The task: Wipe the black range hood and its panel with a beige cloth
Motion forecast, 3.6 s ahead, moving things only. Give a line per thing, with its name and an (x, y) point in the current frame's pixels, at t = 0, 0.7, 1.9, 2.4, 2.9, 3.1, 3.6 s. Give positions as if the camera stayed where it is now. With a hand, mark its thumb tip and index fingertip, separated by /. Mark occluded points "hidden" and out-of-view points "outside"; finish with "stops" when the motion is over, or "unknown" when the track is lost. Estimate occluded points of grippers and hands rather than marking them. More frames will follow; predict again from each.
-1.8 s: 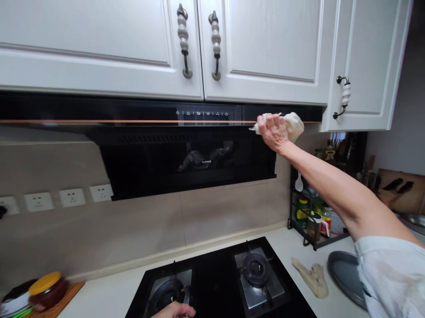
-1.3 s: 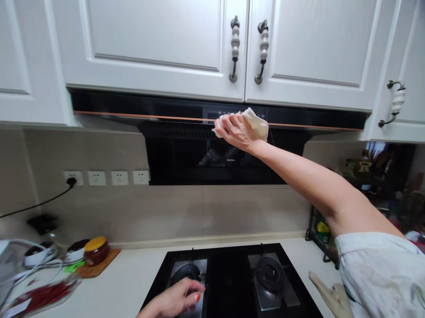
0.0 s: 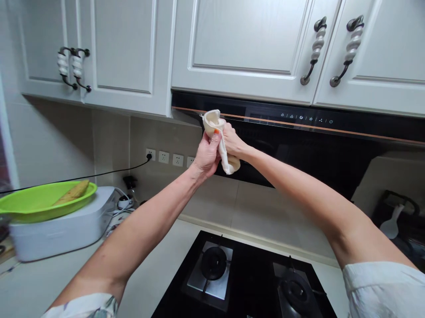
beige cleaning cloth: (219, 138) (219, 106) (264, 119) (189, 100) (230, 110) (260, 117) (356, 134)
left hand: (221, 130)/(220, 128) (223, 117)/(219, 104) (273, 127)/(277, 110) (197, 104)/(193, 100) (239, 114)/(232, 110) (270, 121)/(263, 110) (359, 144)/(374, 134)
right hand: (205, 132)/(208, 123) (267, 230)/(267, 220) unknown

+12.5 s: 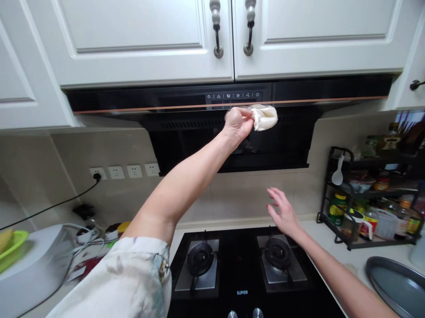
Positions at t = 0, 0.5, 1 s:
beige cleaning cloth: (241, 118) (245, 117) (180, 117)
right hand: (269, 205)/(265, 190) (249, 128)/(246, 124) (178, 112)/(180, 119)

